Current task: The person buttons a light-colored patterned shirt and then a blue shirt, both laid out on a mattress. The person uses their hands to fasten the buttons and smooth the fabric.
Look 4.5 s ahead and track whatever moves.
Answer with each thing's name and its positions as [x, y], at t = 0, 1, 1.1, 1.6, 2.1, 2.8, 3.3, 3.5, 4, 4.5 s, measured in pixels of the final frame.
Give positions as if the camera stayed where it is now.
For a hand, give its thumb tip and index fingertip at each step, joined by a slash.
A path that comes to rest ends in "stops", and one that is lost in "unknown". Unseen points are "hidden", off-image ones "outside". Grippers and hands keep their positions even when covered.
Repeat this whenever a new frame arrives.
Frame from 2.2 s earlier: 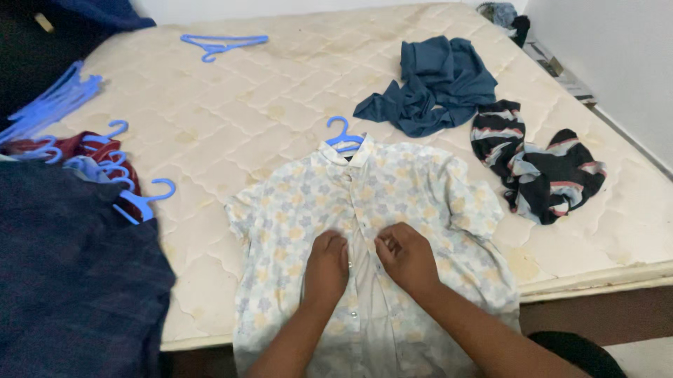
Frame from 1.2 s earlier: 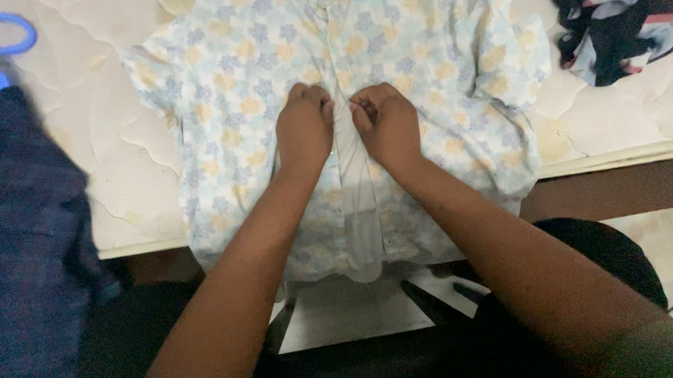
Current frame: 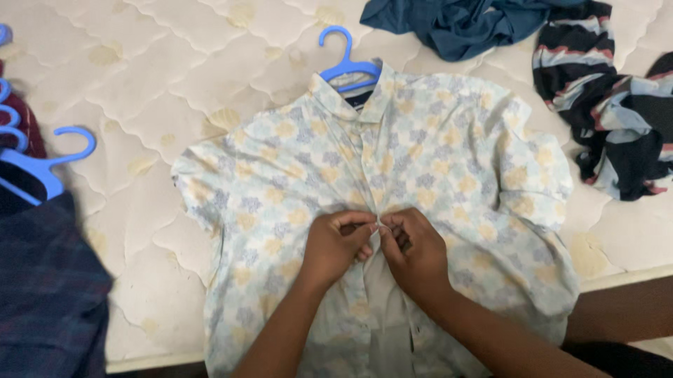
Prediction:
right hand: [383, 230]/[387, 222] [413, 213]/[400, 210] [410, 215]/[398, 211] [391, 237]/[388, 228] [386, 245]/[386, 228] [380, 254]/[384, 244] [379, 255]/[382, 229] [383, 246]/[384, 230] [384, 244]/[390, 233] [390, 229]/[390, 233]

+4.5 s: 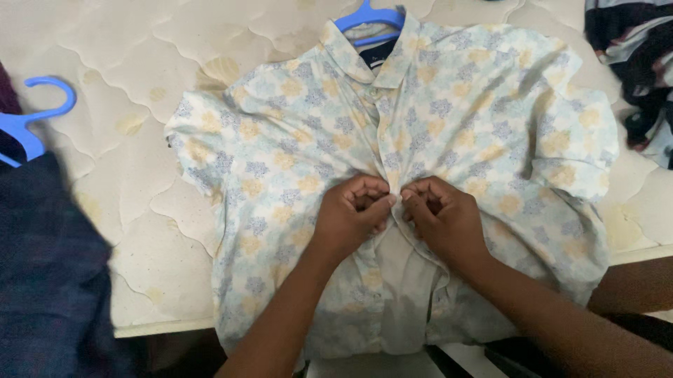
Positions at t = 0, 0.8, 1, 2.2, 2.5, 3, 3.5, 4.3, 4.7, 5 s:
light floral patterned shirt on a blue hanger: [400, 193] [400, 215] [405, 220] [395, 224] [395, 225] [404, 239] [405, 255] [402, 245] stops
left hand: [390, 199]/[388, 195] [359, 260]/[360, 246] [385, 294]/[385, 278] [403, 274]/[394, 268] [401, 276]/[394, 269] [406, 274]/[407, 269] [405, 315]/[405, 311] [396, 292]/[398, 282] [390, 287]/[393, 280] [395, 290]/[396, 282]
right hand: [406, 193]/[404, 197] [438, 250]/[443, 226] [454, 270]/[455, 252] [413, 280]/[427, 265] [427, 272]/[430, 264] [424, 282]/[427, 275] [414, 328]/[417, 315] [408, 324]/[412, 311] [410, 332]/[409, 315] [412, 326]/[412, 312]

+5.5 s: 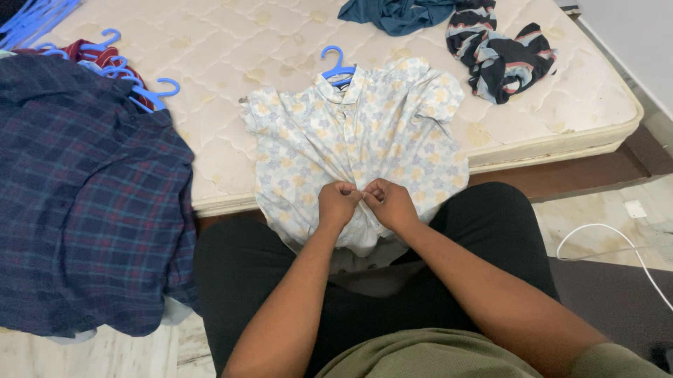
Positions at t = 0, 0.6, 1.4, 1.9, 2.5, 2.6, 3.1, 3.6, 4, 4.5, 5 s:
light floral patterned shirt on a blue hanger: [357, 155] [357, 155] [357, 153] [353, 150] [340, 117] [340, 113] [333, 118] [351, 113] [343, 124] [359, 120] [358, 124]
left hand: [360, 194]/[355, 192] [357, 192]/[355, 187] [339, 172]/[336, 157] [336, 131]/[315, 110] [323, 50]/[303, 31] [324, 49]/[303, 29] [312, 102]/[294, 85] [282, 159]/[254, 147] [241, 154]/[246, 156] [238, 189]/[233, 190] [328, 185]/[326, 177]
right hand: [365, 197]/[368, 193] [363, 195]/[364, 187] [371, 175]/[369, 165] [354, 127]/[366, 99] [344, 38]/[354, 18] [345, 35]/[356, 14] [353, 89]/[363, 63] [402, 179]/[409, 148] [437, 162]/[460, 154] [490, 145]/[506, 144] [398, 173]/[398, 161]

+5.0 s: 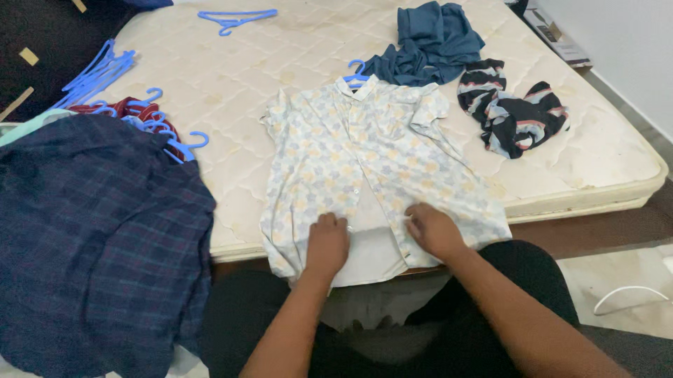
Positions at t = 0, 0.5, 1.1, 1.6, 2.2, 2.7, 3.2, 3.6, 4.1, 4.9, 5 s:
left hand: [342, 235]/[341, 228] [340, 252]/[340, 250] [351, 268]/[353, 267] [361, 305]/[347, 307] [365, 211]/[362, 198] [368, 216]/[366, 215] [367, 216]/[369, 213] [368, 219]/[370, 220] [367, 218]/[372, 219] [372, 211]/[372, 221] [372, 211]/[372, 220]
right hand: [410, 224]/[409, 213] [417, 245]/[425, 241] [420, 258]/[419, 254] [407, 291]/[404, 290] [373, 216]/[381, 213] [368, 213]/[380, 209] [375, 214]/[379, 211] [373, 218]/[377, 215] stops

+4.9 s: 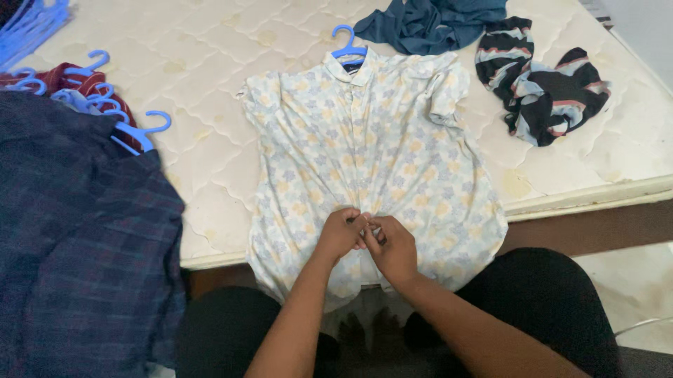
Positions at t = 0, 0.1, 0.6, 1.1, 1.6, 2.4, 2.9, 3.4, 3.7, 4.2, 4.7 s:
left hand: [367, 214]/[367, 225] [368, 215]/[368, 225] [366, 215]/[367, 221] [366, 215]/[367, 223] [360, 217]/[361, 223] [359, 216]/[356, 219] [358, 216]/[354, 219] [360, 216]/[358, 214] [366, 219]/[360, 213] [362, 216]/[356, 210] [358, 246]/[355, 243]
right hand: [365, 229]/[371, 222] [366, 229]/[372, 221] [369, 228]/[371, 222] [367, 230]/[369, 223] [366, 232]/[368, 225] [367, 231]/[369, 226] [365, 232]/[370, 223] [366, 232]/[368, 218] [366, 231]/[369, 215] [373, 245]/[370, 221] [380, 254]/[383, 248]

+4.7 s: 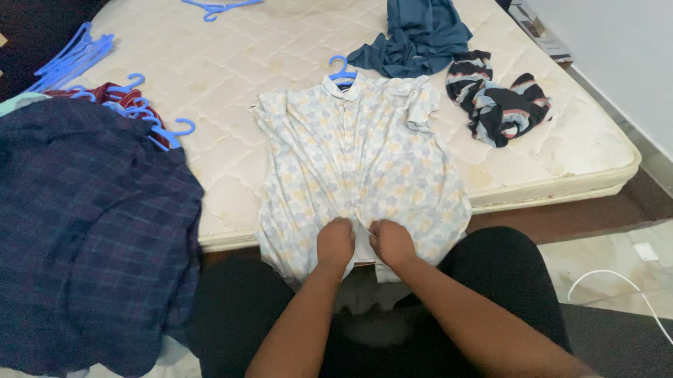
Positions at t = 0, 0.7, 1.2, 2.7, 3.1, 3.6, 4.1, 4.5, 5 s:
left hand: [352, 234]/[349, 232] [353, 241]/[352, 236] [352, 238]/[351, 237] [370, 240]/[372, 237] [370, 242]/[370, 227] [367, 245]/[375, 236] [365, 234]/[370, 236] stops

